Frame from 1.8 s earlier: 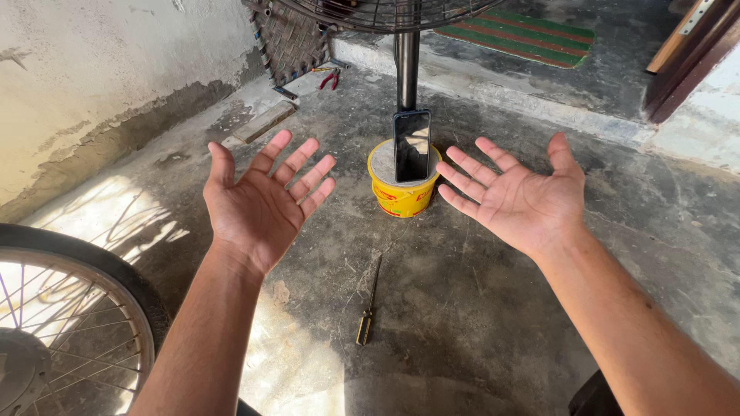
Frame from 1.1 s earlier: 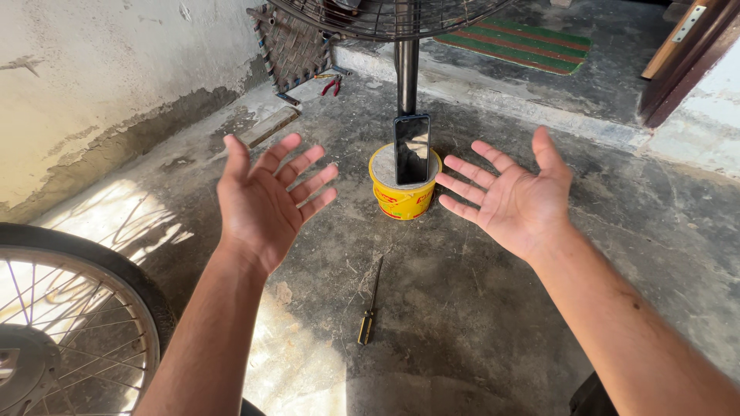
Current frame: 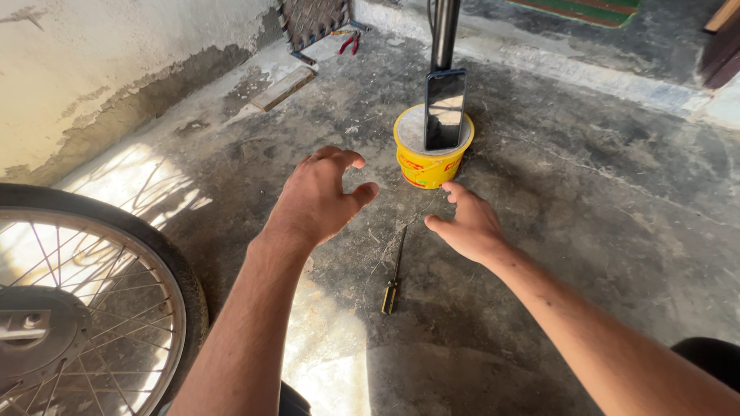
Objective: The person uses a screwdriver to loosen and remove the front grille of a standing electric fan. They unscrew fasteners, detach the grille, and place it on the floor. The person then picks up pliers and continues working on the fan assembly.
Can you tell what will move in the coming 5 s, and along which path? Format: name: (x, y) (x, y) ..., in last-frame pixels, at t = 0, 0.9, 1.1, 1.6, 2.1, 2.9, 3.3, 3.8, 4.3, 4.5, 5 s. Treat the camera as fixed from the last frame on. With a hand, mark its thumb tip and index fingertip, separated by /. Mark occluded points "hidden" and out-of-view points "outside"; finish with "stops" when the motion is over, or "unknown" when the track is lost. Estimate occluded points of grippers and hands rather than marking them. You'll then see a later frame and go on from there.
screwdriver with yellow and black handle: (394, 275) (398, 269) (402, 265) (423, 243) outside hidden hidden hidden hidden hidden hidden
left hand: (375, 189)/(359, 163) (408, 213)/(391, 200) (416, 213)/(397, 201) (429, 221)/(418, 205) (365, 179)/(353, 171) unknown
right hand: (427, 219)/(448, 181) (387, 292)/(404, 282) (393, 291)/(406, 280) (420, 239)/(416, 252) (427, 100)/(429, 146) unknown

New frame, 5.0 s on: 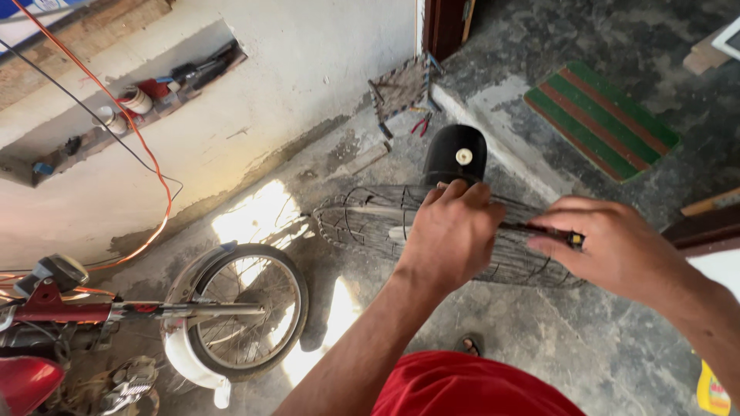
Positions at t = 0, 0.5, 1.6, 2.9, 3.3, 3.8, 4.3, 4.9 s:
screwdriver with yellow and black handle: (523, 228) (521, 230) (521, 239) (613, 259) (630, 264) (619, 260) (635, 233) (631, 247)
left hand: (480, 229)/(489, 221) (511, 232)/(512, 220) (513, 243)/(520, 229) (553, 246)/(543, 228) (555, 247)/(544, 231) (552, 243)/(543, 229) (550, 227)/(536, 219) (574, 231)/(552, 215)
right hand: (526, 249)/(533, 227) (538, 247)/(537, 229) (552, 243)/(563, 240) (622, 272)/(627, 260) (639, 278)/(647, 271) (626, 273)/(634, 267) (670, 242)/(653, 243) (643, 264)/(650, 254)

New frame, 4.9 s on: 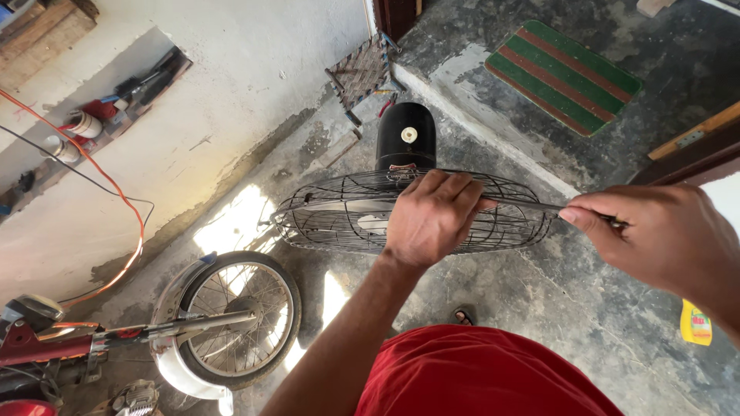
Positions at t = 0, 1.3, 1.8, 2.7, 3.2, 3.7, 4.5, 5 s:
screwdriver with yellow and black handle: (555, 209) (593, 188) (529, 203) (394, 193) (333, 176) (327, 172) (289, 181) (296, 185)
left hand: (493, 201)/(474, 189) (491, 196)/(471, 190) (425, 202)/(413, 191) (301, 207)/(306, 195) (286, 208)/(289, 193) (277, 205)/(279, 196) (265, 218)/(267, 199) (254, 218)/(261, 213)
right hand: (566, 224)/(574, 214) (607, 199)/(612, 187) (544, 220)/(550, 201) (406, 201)/(415, 195) (343, 182)/(354, 182) (337, 175)/(355, 180) (294, 182)/(312, 184) (312, 181)/(320, 183)

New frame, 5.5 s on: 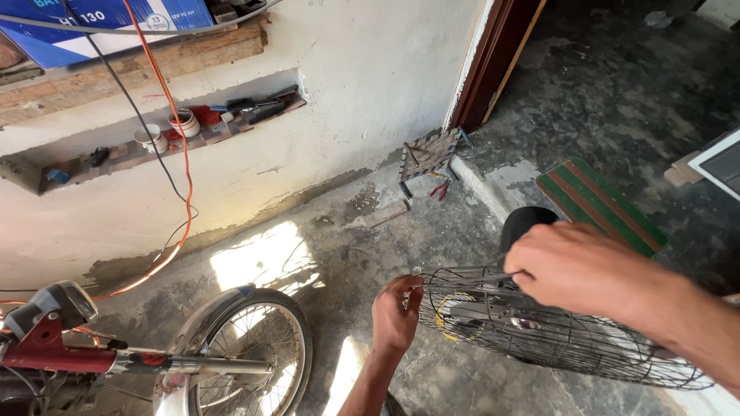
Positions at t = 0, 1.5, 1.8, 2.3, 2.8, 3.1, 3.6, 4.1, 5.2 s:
screwdriver with yellow and black handle: (509, 275) hidden (420, 264) (418, 263) (420, 261) (421, 251) (463, 309) (456, 304) hidden
left hand: (418, 289)/(420, 279) (396, 278)/(400, 276) (396, 276)/(405, 278) (394, 276)/(404, 280) (395, 276)/(403, 277) (409, 286)/(393, 280) (432, 308)/(416, 296) (425, 307)/(414, 297) (530, 303)/(530, 278)
right hand: (523, 274)/(528, 284) (415, 286)/(438, 274) (418, 282)/(445, 278) (415, 281)/(440, 279) (416, 280)/(439, 277) (422, 266)/(424, 256) (456, 314)/(460, 289) (455, 329)/(459, 298) (410, 319)/(409, 335)

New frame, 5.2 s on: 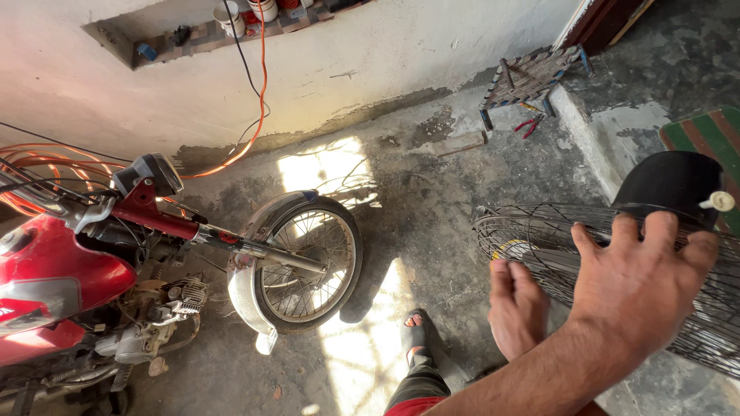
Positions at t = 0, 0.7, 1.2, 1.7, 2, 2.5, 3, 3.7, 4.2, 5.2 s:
screwdriver with yellow and black handle: hidden (530, 251) (495, 259) (503, 279) (610, 331) outside outside outside outside outside
left hand: (682, 277)/(695, 245) (670, 281)/(683, 251) (667, 317)/(692, 245) (664, 320)/(694, 243) (662, 325)/(691, 247) (670, 320)/(705, 252) outside outside outside outside
right hand: (495, 261)/(488, 277) (514, 259)/(500, 263) (484, 273)/(484, 283) (485, 302)/(498, 286) (587, 346)/(585, 344) outside outside outside outside outside

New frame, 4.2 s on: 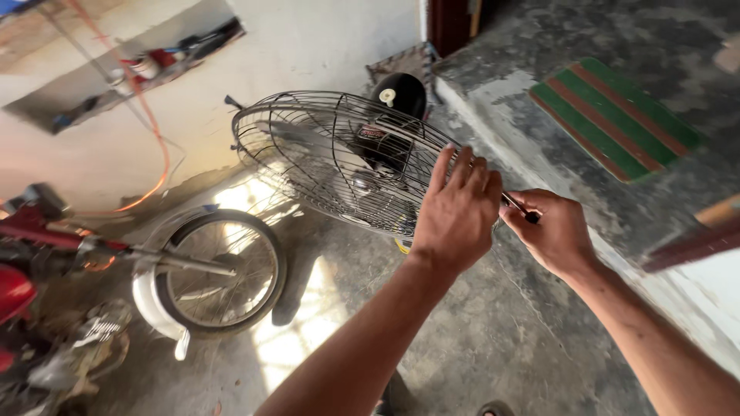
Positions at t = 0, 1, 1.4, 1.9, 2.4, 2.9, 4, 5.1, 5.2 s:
screwdriver with yellow and black handle: (506, 199) (511, 179) (510, 186) (547, 198) (551, 196) (551, 203) (532, 225) (509, 212) (510, 211)
left hand: (480, 206)/(486, 175) (497, 217)/(494, 160) (492, 219)/(508, 151) (506, 205)/(512, 187) (512, 208)/(512, 194) (513, 211)/(508, 198) (494, 247)/(506, 230) (462, 235)/(473, 226) (465, 234)/(476, 223)
right hand: (502, 209)/(502, 193) (519, 214)/(527, 207) (517, 220)/(522, 217) (529, 201)/(519, 225) (520, 203)/(519, 217) (517, 206)/(515, 220) (514, 230)/(512, 223) (487, 212)/(493, 203) (485, 213)/(493, 203)

